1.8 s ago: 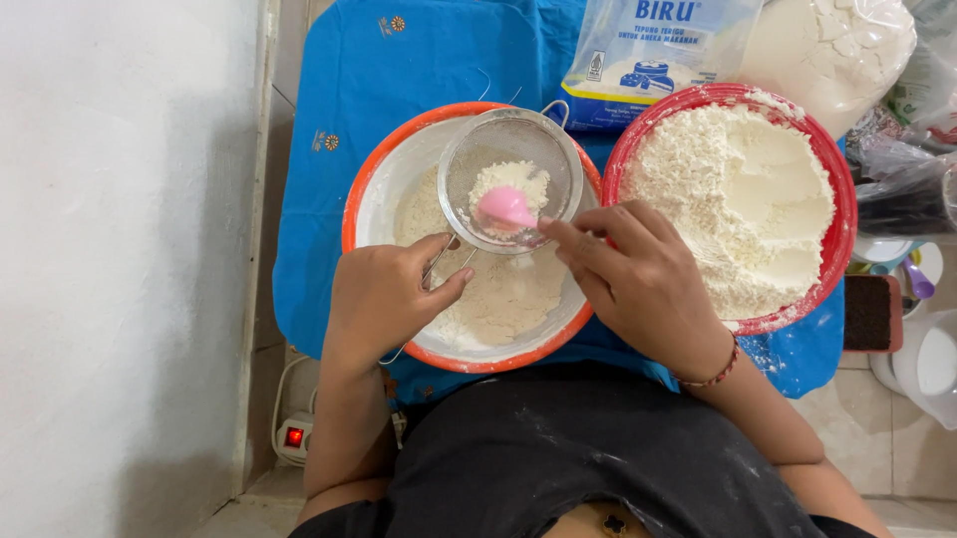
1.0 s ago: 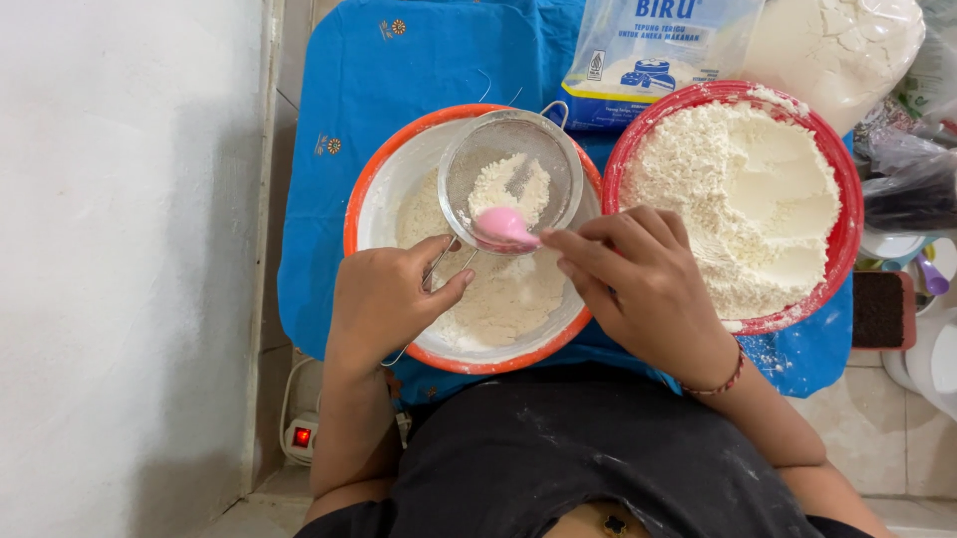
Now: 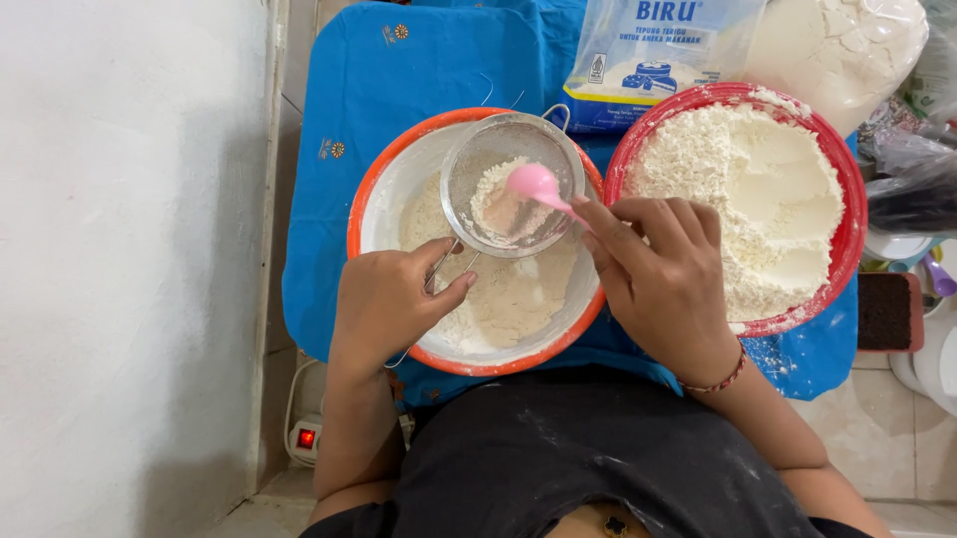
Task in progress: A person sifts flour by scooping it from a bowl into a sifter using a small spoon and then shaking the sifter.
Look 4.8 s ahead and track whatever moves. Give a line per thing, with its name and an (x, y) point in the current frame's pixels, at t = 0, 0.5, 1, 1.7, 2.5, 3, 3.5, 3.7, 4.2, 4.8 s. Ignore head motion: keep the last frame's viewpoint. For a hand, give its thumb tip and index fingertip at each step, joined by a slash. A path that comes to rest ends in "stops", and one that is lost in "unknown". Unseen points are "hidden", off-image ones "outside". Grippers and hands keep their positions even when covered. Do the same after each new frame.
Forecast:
metal mesh sieve: (511, 184) (512, 183) (502, 169) (484, 148) (473, 142) stops
pink plastic spoon: (556, 200) (546, 218) (591, 213) (536, 224) (488, 235) (508, 230) (529, 225) (535, 212) (548, 190) (553, 193)
left hand: (466, 275)/(449, 243) (465, 275)/(450, 242) (455, 273)/(447, 237) (451, 259)/(434, 233) (440, 257)/(430, 231) (443, 254)/(431, 229) (444, 253)/(432, 228) (444, 251)/(432, 228) (445, 252)/(431, 229) (447, 258)/(432, 227)
right hand: (588, 232)/(576, 203) (579, 239)/(568, 212) (641, 246)/(641, 211) (549, 217)/(554, 211) (501, 250)/(502, 239) (512, 223)/(511, 218) (547, 240)/(553, 232) (551, 228)/(552, 216) (562, 212)/(560, 196) (575, 216)/(567, 190)

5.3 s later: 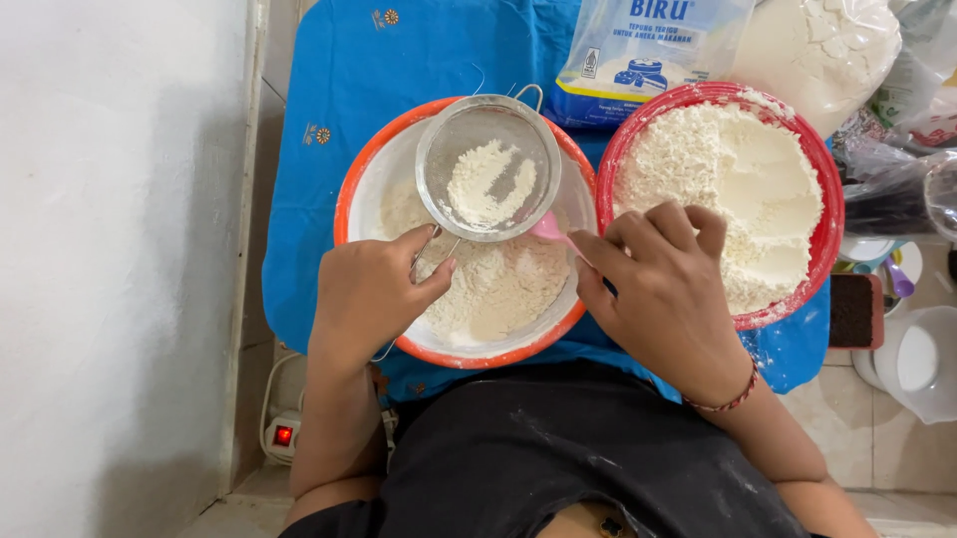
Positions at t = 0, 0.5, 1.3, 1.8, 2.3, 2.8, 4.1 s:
pink plastic spoon: (565, 239) (595, 253) (537, 188) (507, 223) (525, 190) (520, 212) (547, 213)
right hand: (583, 255)/(573, 236) (618, 262)/(608, 254) (561, 218)/(555, 191) (546, 251)/(536, 227) (550, 219)/(541, 189) (551, 238)/(544, 216) (569, 226)/(572, 210)

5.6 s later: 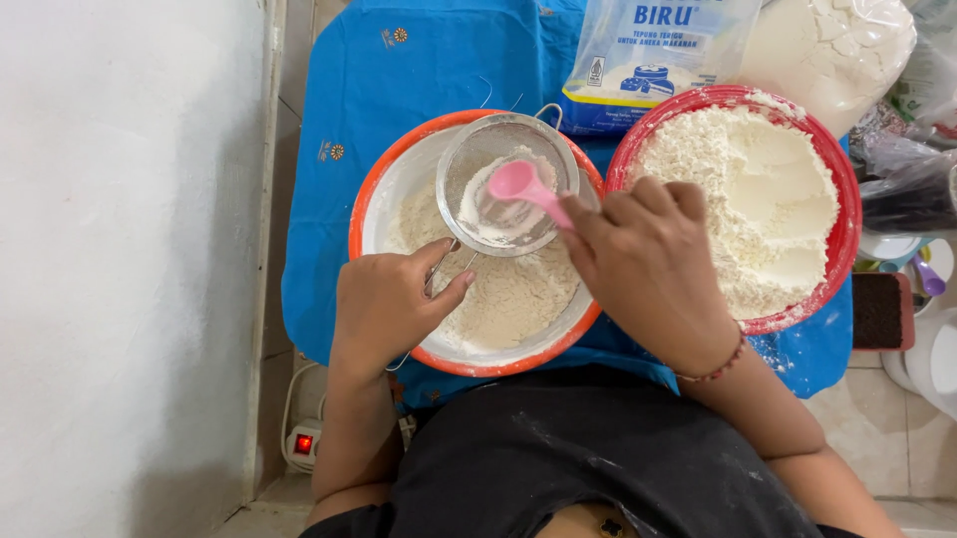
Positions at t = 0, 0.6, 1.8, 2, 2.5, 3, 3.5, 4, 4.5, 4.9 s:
pink plastic spoon: (543, 197) (509, 214) (563, 216) (638, 195) (885, 201) (780, 204) (788, 201) (816, 169) (608, 184) (556, 199)
right hand: (558, 215)/(567, 201) (538, 248)/(539, 218) (593, 249)/(591, 221) (689, 236)/(695, 204) (943, 248)/outside (812, 232)/(825, 200) (847, 219)/(845, 202) (907, 202)/(901, 175) (651, 223)/(655, 186) (590, 236)/(572, 212)

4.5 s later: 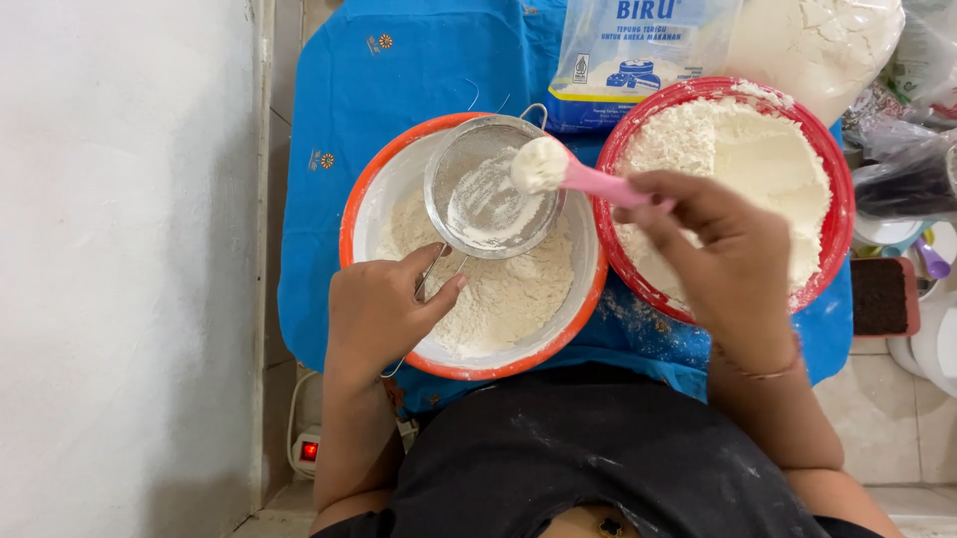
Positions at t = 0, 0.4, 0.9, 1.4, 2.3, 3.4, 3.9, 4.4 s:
pink plastic spoon: (589, 181) (539, 197) (545, 190) (551, 203) (526, 216) (530, 188) (512, 221) (533, 188)
right hand: (634, 217)/(636, 180) (576, 233)/(555, 210) (581, 231)/(561, 209) (597, 233)/(578, 209) (561, 245)/(546, 228) (567, 228)/(545, 210) (552, 251)/(527, 233) (572, 226)/(548, 201)

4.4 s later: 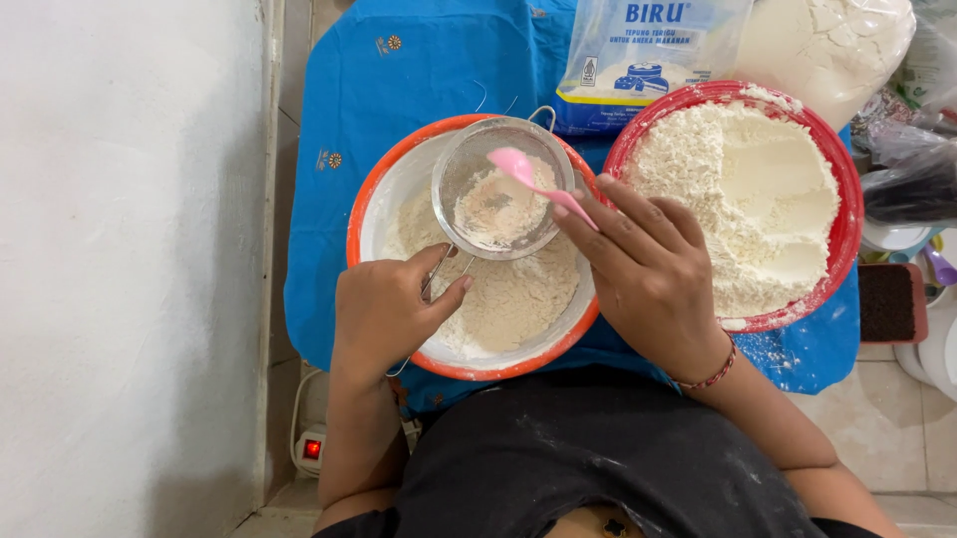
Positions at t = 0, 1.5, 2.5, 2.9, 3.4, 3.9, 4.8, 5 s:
pink plastic spoon: (543, 191) (531, 231) (561, 190) (536, 231) (557, 189) (530, 232) stops
right hand: (580, 230)/(558, 205) (571, 254)/(547, 241) (601, 225)/(574, 203) (591, 264)/(555, 245) (593, 229)/(569, 203) (582, 267)/(548, 245) (575, 266)/(545, 241) (571, 262)/(541, 239)

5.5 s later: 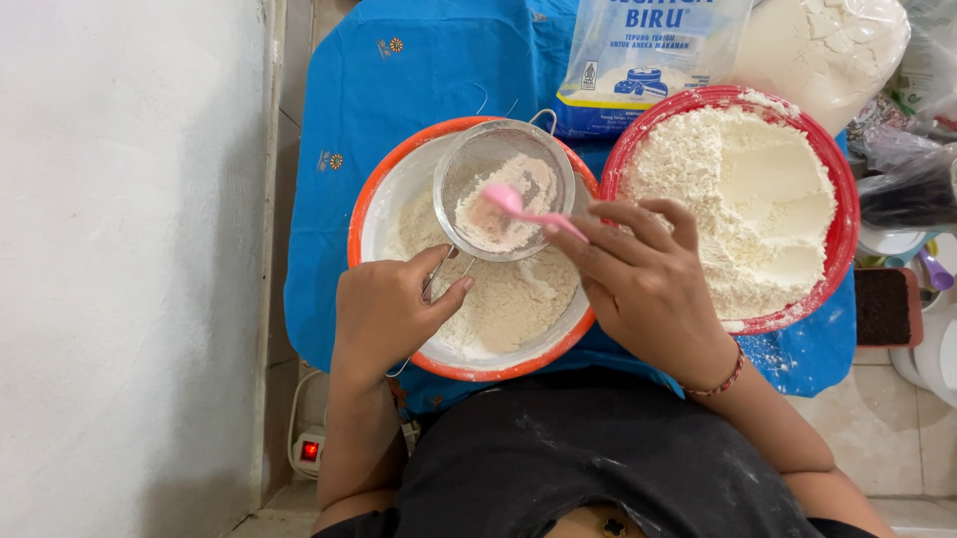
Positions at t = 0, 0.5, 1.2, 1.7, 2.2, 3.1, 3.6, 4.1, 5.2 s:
pink plastic spoon: (535, 218) (557, 189) (560, 195) (820, 202) (851, 223) (850, 204) (776, 212) (788, 204) (556, 195)
right hand: (573, 254)/(546, 225) (588, 233)/(566, 197) (582, 232)/(575, 204) (867, 229)/(899, 214) (913, 256)/(938, 237) (902, 229)/(922, 215) (806, 222)/(819, 199) (852, 194)/(854, 191) (584, 229)/(575, 202)

